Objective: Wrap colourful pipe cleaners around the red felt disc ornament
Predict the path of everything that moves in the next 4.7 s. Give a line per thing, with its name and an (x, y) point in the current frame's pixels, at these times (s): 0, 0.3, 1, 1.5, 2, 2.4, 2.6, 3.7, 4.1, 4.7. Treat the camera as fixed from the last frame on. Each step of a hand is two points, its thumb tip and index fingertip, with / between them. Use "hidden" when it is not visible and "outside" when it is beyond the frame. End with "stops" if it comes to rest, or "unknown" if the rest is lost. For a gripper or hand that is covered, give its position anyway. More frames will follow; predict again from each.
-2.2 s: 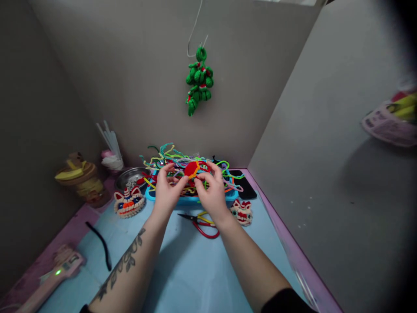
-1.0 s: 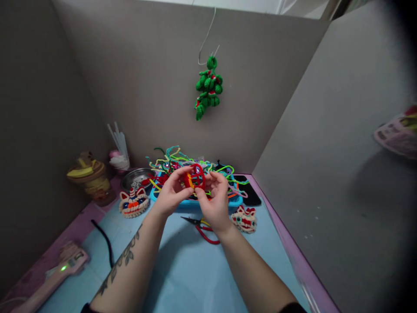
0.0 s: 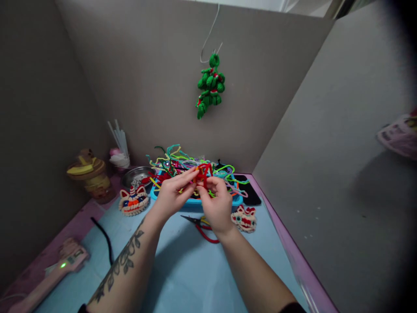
red disc ornament with orange trim: (202, 176) (202, 176) (203, 176) (202, 176) (203, 175) (201, 172) (203, 171) (196, 176) stops
left hand: (193, 186)/(200, 172) (193, 186)/(201, 171) (192, 185)/(201, 173) (192, 185)/(200, 174) (192, 182)/(192, 166) (195, 178)/(187, 173) (196, 179)/(191, 174) (201, 182)/(194, 169) (198, 180)/(190, 167) (198, 180)/(191, 169)
right hand: (200, 187)/(204, 181) (200, 186)/(205, 181) (199, 187)/(204, 184) (199, 187)/(205, 183) (208, 179)/(216, 177) (214, 176)/(220, 178) (215, 175)/(221, 178) (205, 183)/(204, 185) (204, 183)/(204, 182) (203, 186)/(202, 188)

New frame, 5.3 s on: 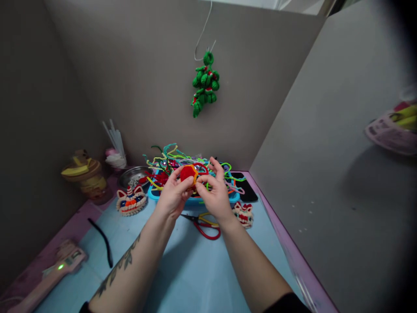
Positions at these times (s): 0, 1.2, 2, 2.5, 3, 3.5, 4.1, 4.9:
red disc ornament with orange trim: (188, 176) (194, 176) (197, 176) (190, 177) (195, 192) (196, 191) (193, 189) (188, 186)
left hand: (195, 178)/(186, 168) (190, 180)/(183, 167) (190, 184)/(188, 166) (193, 183)/(191, 166) (188, 173)/(202, 180) (190, 178)/(201, 181) (185, 170)/(197, 178) (177, 172)/(190, 172)
right hand: (199, 184)/(196, 186) (203, 176)/(201, 179) (202, 177)/(203, 182) (211, 171)/(206, 169) (197, 188)/(204, 169) (197, 187)/(210, 167) (199, 186)/(197, 183) (194, 185)/(205, 171)

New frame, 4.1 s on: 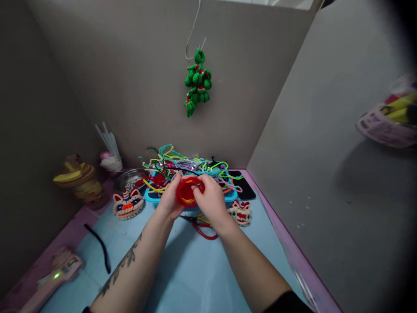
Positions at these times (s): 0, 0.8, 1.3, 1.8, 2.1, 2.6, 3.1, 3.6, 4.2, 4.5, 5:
red disc ornament with orange trim: (189, 190) (184, 188) (189, 193) (190, 196) (185, 199) (190, 195) (188, 196) (189, 192) (188, 189) (177, 181) (193, 177)
left hand: (181, 172)/(193, 179) (172, 174)/(185, 174) (175, 173)/(190, 179) (179, 174)/(195, 184) (157, 172)/(184, 175) (181, 175)/(192, 176) (174, 175)/(187, 174) (182, 173)/(195, 180) (179, 175)/(189, 178) (169, 188)/(173, 166) (174, 172)/(185, 171)
right hand: (195, 187)/(194, 184) (190, 186)/(201, 172) (191, 188)/(194, 181) (191, 192)/(197, 178) (188, 191)/(191, 185) (195, 192)/(195, 175) (190, 192)/(191, 188) (195, 190)/(199, 173) (194, 188)/(202, 170) (181, 188)/(185, 193) (203, 178)/(201, 175)

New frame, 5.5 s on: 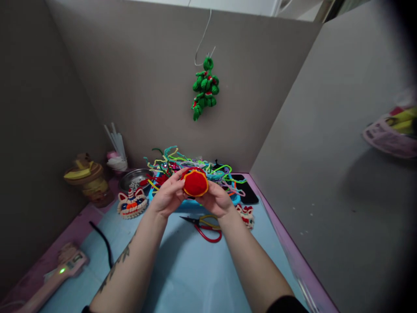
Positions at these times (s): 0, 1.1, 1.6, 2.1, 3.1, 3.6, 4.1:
left hand: (187, 182)/(189, 168) (189, 184)/(177, 163) (194, 188)/(195, 176) (197, 188)/(199, 181) (196, 185)/(191, 177) (192, 181)/(188, 173) (193, 181)/(185, 171)

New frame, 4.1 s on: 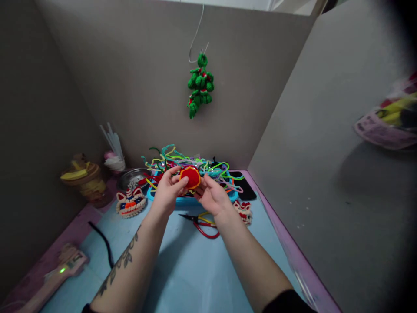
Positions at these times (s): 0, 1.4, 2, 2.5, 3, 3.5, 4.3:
red disc ornament with orange trim: (190, 177) (181, 171) (157, 170) (138, 168) (126, 168) stops
left hand: (190, 178)/(182, 169) (180, 172)/(172, 163) (151, 170)/(150, 163) (133, 168)/(128, 163) (121, 170)/(115, 164) stops
right hand: (202, 173)/(197, 177) (206, 180)/(205, 178) (229, 187)/(225, 186) (198, 160)/(192, 159) (174, 164)/(172, 163) (189, 157)/(191, 156) (192, 126)/(189, 134)

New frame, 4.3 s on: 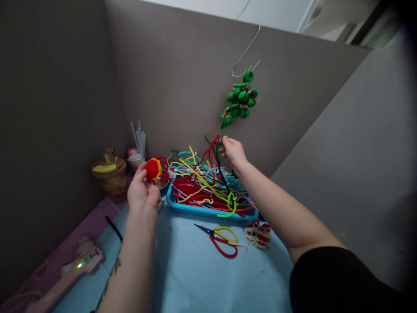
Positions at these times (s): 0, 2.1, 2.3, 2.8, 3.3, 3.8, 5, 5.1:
red disc ornament with orange trim: (154, 169) (173, 180) (181, 183) (179, 183) (177, 183) (175, 182) (177, 175) (180, 179)
teal pipe cleaner: hidden hidden hidden hidden hidden hidden (213, 141) (234, 155)
left hand: (148, 172)/(146, 164) (194, 206)/(188, 199) (199, 201)/(191, 198) (195, 204)/(190, 198) unknown
right hand: (223, 136)/(217, 143) (221, 161)/(218, 162) (212, 165)/(208, 165) (210, 165)/(208, 165) (187, 153)/(188, 149) (191, 134)/(188, 140) (248, 129)/(246, 131) (270, 143)/(269, 144)

